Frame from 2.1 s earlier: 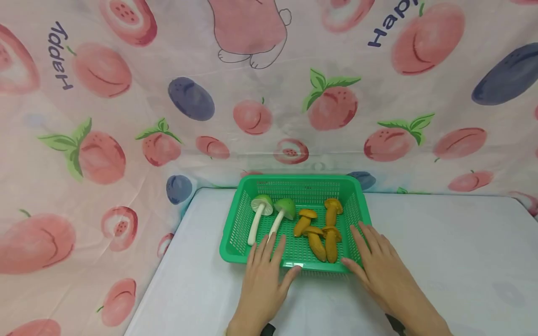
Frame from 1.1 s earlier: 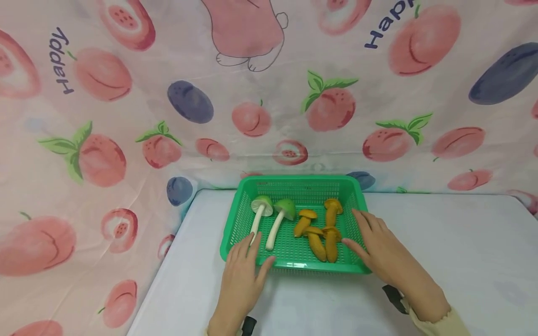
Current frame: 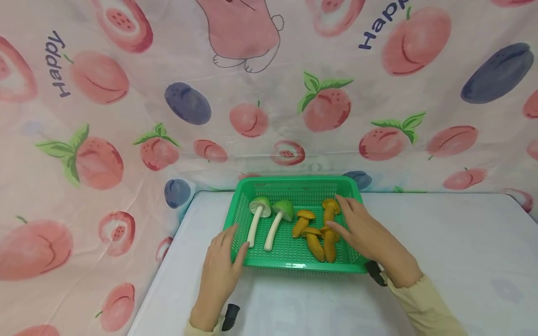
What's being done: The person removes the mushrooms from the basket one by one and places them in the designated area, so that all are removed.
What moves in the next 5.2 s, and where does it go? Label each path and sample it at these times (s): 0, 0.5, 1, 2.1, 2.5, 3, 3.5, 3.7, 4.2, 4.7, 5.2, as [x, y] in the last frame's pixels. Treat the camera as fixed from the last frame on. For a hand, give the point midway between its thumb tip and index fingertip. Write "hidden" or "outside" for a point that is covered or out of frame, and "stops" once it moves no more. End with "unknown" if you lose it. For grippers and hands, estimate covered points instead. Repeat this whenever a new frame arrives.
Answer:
yellow-brown toy mushroom: [330, 211] [330, 211] [330, 211] [330, 211] [330, 211] [327, 209] [328, 209] [327, 209] [327, 208] [326, 205] [329, 200]
left hand: [244, 233] [238, 226] [235, 220] stops
right hand: [332, 209] [326, 201] [324, 198] [324, 199] [325, 201] [327, 205] [329, 204] [329, 205] [326, 206] [326, 202] [327, 196]

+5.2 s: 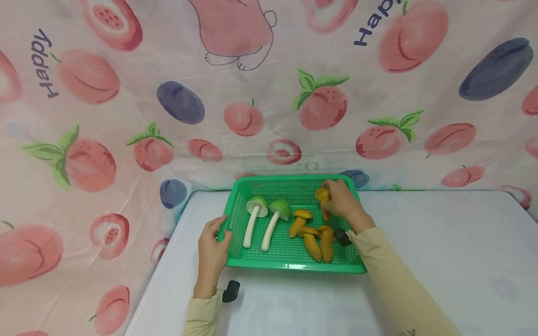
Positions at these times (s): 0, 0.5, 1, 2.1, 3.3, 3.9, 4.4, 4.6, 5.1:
yellow-brown toy mushroom: [324, 201] [326, 198] [332, 195] [352, 194] [372, 203] [375, 208] [376, 213] stops
right hand: [324, 195] [326, 193] [330, 191] [349, 190] [370, 197] [373, 203] stops

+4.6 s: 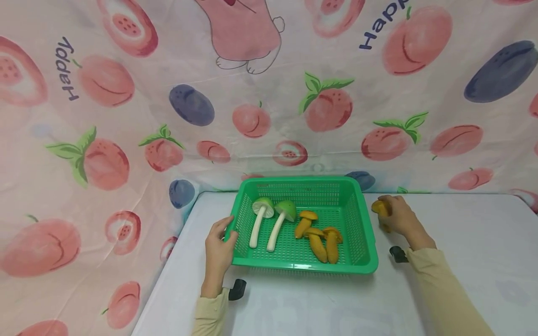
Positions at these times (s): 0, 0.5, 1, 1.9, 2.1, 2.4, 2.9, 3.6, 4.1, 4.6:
right hand: [380, 208] [381, 207] [382, 198] [363, 190] [356, 190] [347, 191] [336, 194] [324, 200] [318, 203] [312, 206]

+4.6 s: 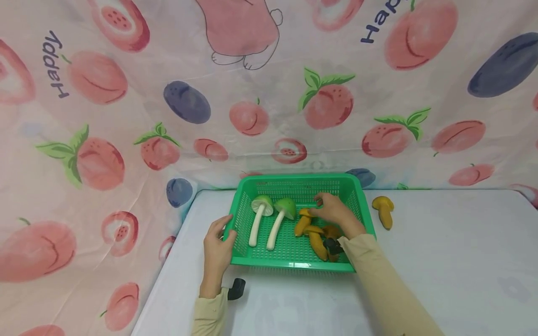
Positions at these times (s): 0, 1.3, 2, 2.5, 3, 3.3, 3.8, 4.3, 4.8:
yellow-brown toy mushroom: [303, 221] [303, 221] [307, 216] [314, 209] [322, 207] [329, 206] [341, 206] [352, 203] [365, 204]
right hand: [312, 204] [307, 210] [310, 204] [317, 198] [325, 197] [332, 197] [343, 196] [354, 193] [367, 193]

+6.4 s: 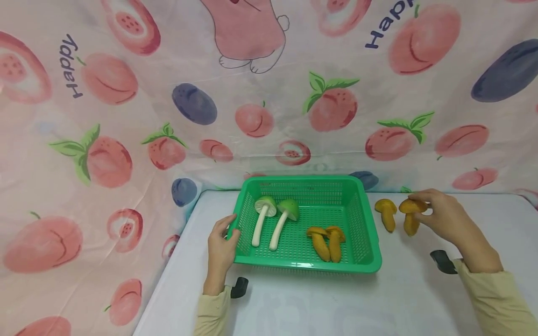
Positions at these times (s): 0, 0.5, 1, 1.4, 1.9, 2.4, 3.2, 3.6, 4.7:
right hand: [411, 208] [416, 212] [415, 211] [413, 210] [410, 209] [409, 207] [404, 204] [399, 202] [376, 199]

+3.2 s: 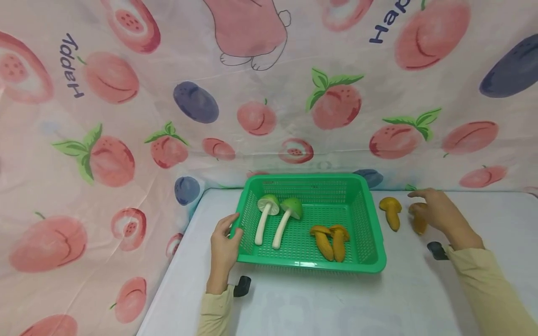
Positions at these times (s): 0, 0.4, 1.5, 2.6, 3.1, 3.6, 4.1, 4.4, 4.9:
right hand: [410, 202] [404, 201] [381, 197] [357, 200] [346, 202] [333, 205] [325, 213] [323, 216] [320, 220]

